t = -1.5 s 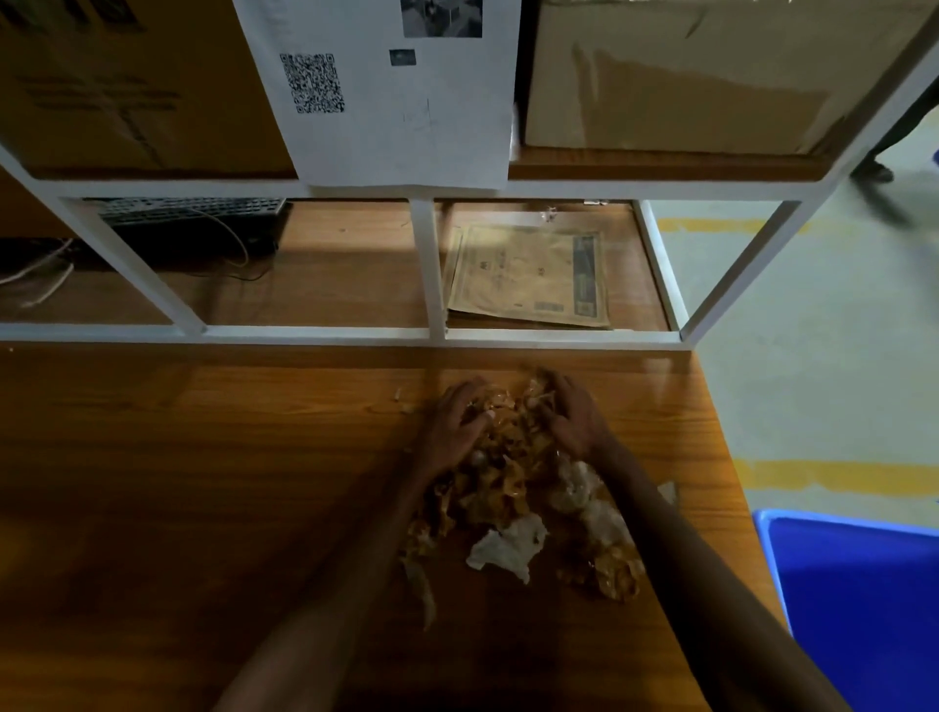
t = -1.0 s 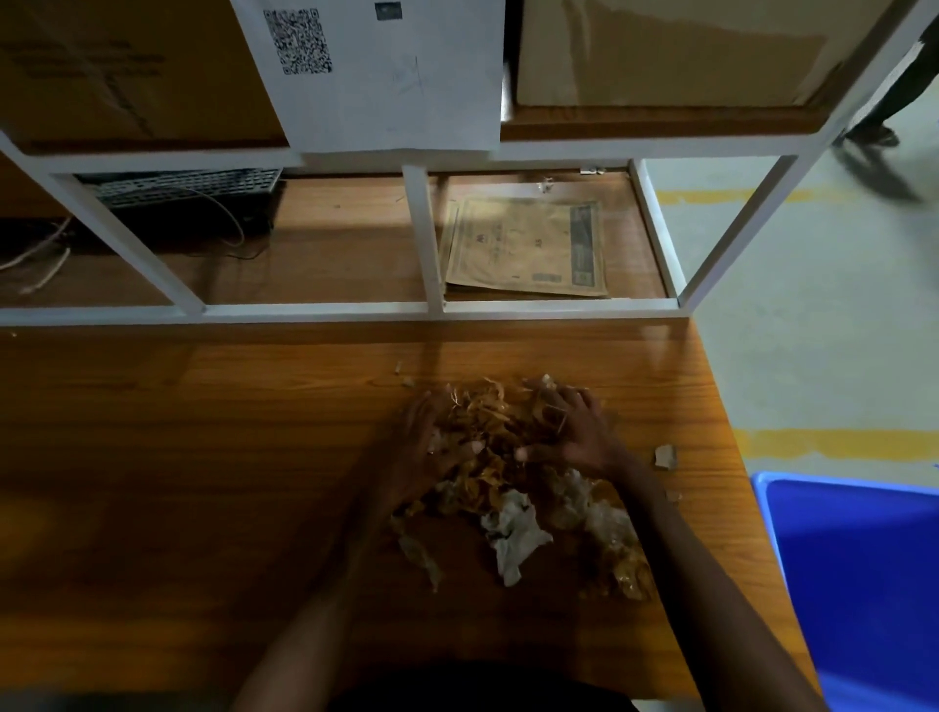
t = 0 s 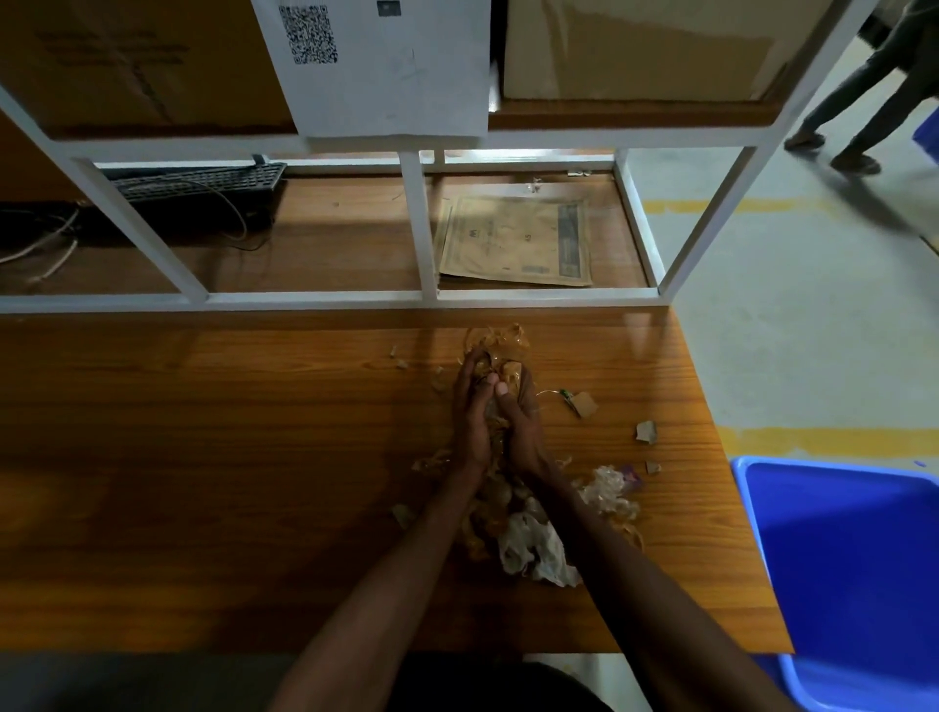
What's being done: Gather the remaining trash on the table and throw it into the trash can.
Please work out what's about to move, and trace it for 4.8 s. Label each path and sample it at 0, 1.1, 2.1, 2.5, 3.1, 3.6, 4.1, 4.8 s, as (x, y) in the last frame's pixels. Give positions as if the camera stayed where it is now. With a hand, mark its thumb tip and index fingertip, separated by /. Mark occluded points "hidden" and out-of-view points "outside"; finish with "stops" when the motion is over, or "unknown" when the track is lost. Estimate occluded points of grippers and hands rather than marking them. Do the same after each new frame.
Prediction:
bunch of crumpled brown tape scraps: (497, 404) (496, 429) (490, 418) (541, 385) (636, 476) (625, 478) (629, 471) (785, 471)
left hand: (493, 378)/(482, 351) (487, 421)/(481, 387) (482, 400)/(479, 370) (536, 370)/(523, 327) (632, 446)/(605, 413) (601, 457)/(598, 431) (630, 452)/(607, 432) (780, 439)/(755, 403)
right hand: (497, 383)/(502, 361) (493, 428)/(519, 396) (491, 404)/(517, 378) (544, 375)/(567, 346) (644, 453)/(644, 417) (631, 470)/(627, 419) (641, 451)/(639, 424) (804, 449)/(804, 421)

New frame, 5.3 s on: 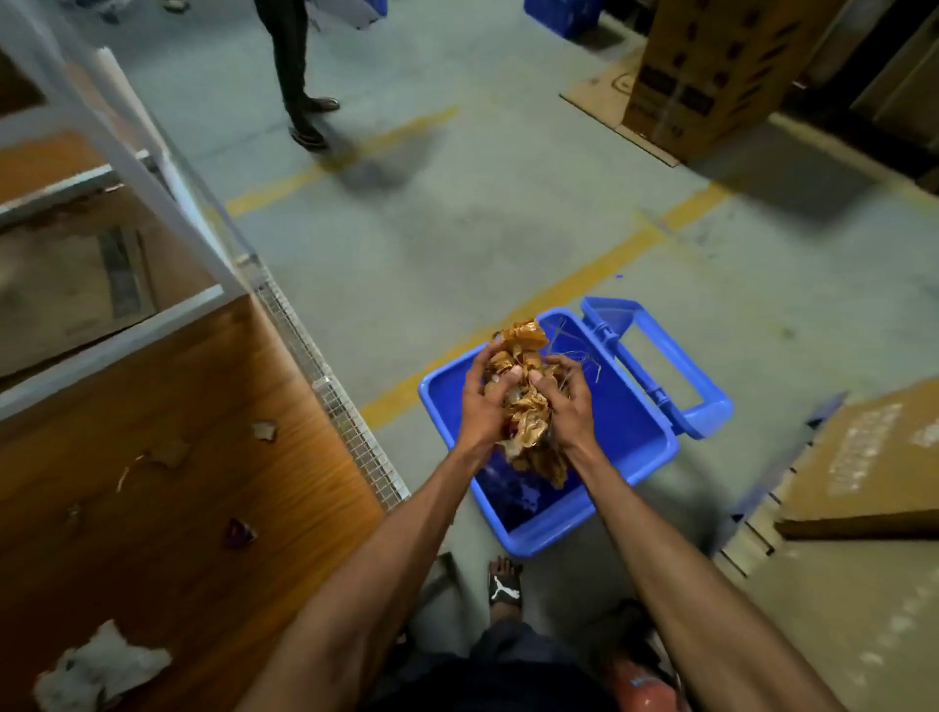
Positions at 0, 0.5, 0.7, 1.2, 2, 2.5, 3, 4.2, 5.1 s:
bunch of crumpled brown tape scraps: (527, 402) (551, 400) (550, 408) (542, 464) hidden hidden hidden hidden hidden
crumpled white tissue: (98, 671) (98, 671) (98, 671) (98, 671) (98, 671) (98, 671) (98, 671) outside outside
brown tag with string: (167, 452) (167, 452) (167, 452) (167, 452) (167, 452) (167, 452) (167, 452) (40, 504) outside
small purple wrapper: (239, 533) (239, 533) (239, 533) (239, 533) (239, 533) (239, 533) (227, 494) hidden hidden
small silver foil wrapper: (73, 516) (73, 516) (73, 516) (73, 516) (73, 516) (73, 516) (73, 516) outside hidden
translucent plastic scrap: (12, 708) (12, 708) (12, 708) (12, 708) (12, 708) (12, 708) (12, 708) outside hidden
left hand: (518, 375)/(504, 349) (548, 388)/(524, 361) (544, 408)/(524, 377) (534, 411)/(534, 405) (325, 465)/(323, 458) (161, 565)/(161, 525) (149, 646)/(155, 550) outside outside
right hand: (529, 376)/(540, 366) (574, 396)/(579, 384) (572, 429)/(574, 405) (563, 425)/(565, 414) (334, 454)/(332, 457) (212, 539)/(203, 516) (229, 486)/(237, 446) (28, 582)/(50, 517) outside

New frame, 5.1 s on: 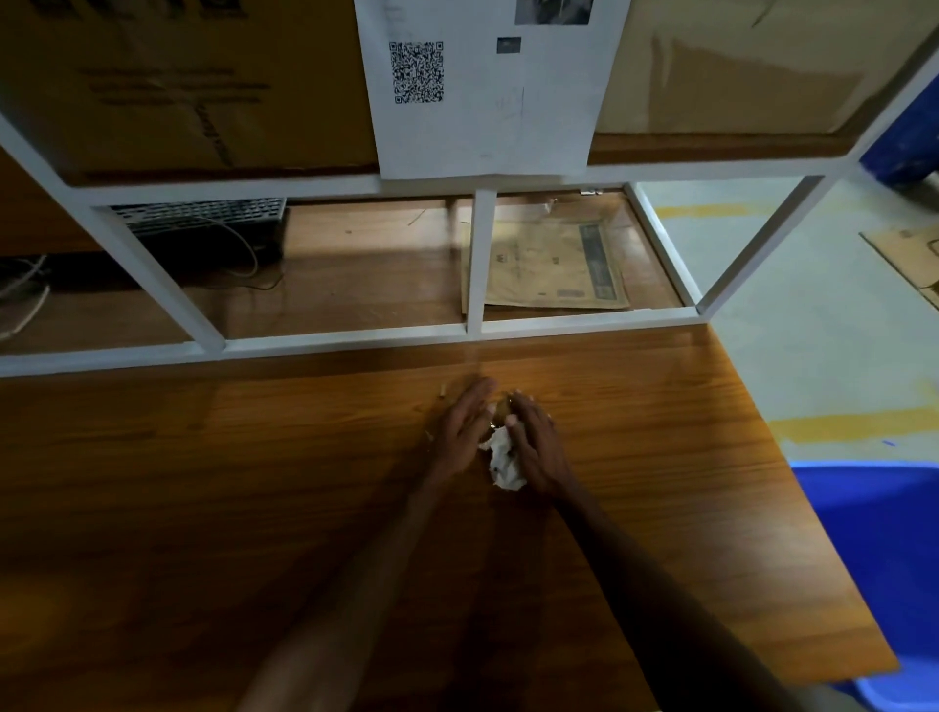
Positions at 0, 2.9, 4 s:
crumpled white tissue: (503, 457) (545, 484) (460, 444)
left hand: (491, 406)/(494, 382) (563, 493)/(554, 466) (455, 426)/(465, 435)
right hand: (511, 415)/(512, 394) (636, 429)/(592, 422) (504, 490)/(505, 462)

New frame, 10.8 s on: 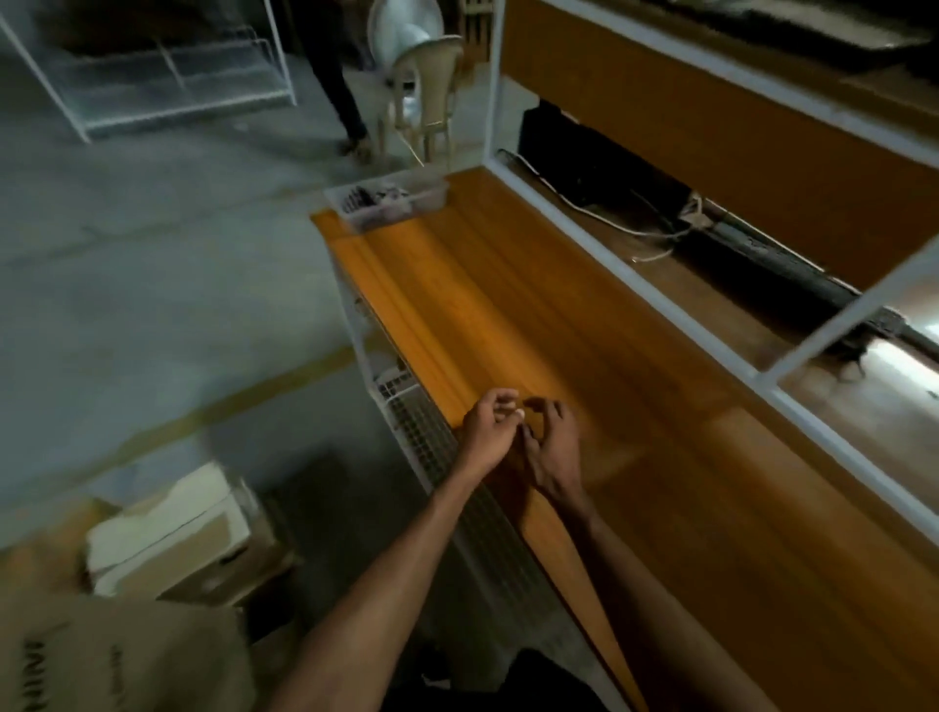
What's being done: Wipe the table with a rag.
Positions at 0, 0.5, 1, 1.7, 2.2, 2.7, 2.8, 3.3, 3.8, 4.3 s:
maroon and white checkered rag: (374, 198) (374, 198) (374, 198) (364, 203) (369, 201) (403, 148) (413, 154) (450, 209) (453, 227) (449, 231)
left hand: (522, 415)/(520, 400) (422, 278)/(420, 271) (377, 204)/(382, 190) (388, 181)/(397, 178) (382, 184)/(390, 178) (412, 124)/(417, 131) (415, 133)/(421, 141) (445, 195)/(448, 196) (440, 249)/(465, 227) (424, 227)/(435, 184)

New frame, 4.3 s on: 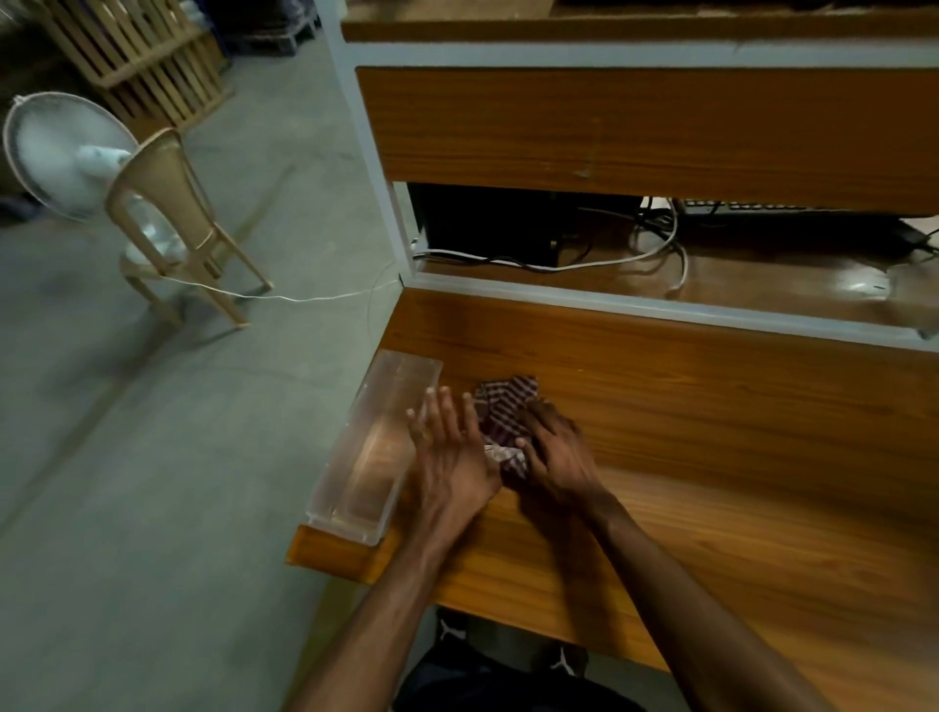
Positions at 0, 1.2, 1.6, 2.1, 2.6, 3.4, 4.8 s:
maroon and white checkered rag: (505, 421) (486, 395) (474, 350) (453, 326) (433, 321) (447, 323) (471, 334)
left hand: (500, 457)/(461, 390) (519, 419)/(515, 384) (505, 357)/(489, 327) (483, 329)/(463, 304) (467, 316)/(443, 299) (480, 313)/(450, 297) (502, 334)/(468, 311)
right hand: (519, 435)/(522, 412) (519, 414)/(530, 392) (520, 412)/(536, 385) (525, 376)/(529, 354) (522, 384)/(529, 355) (523, 378)/(529, 354) (544, 386)/(547, 360)

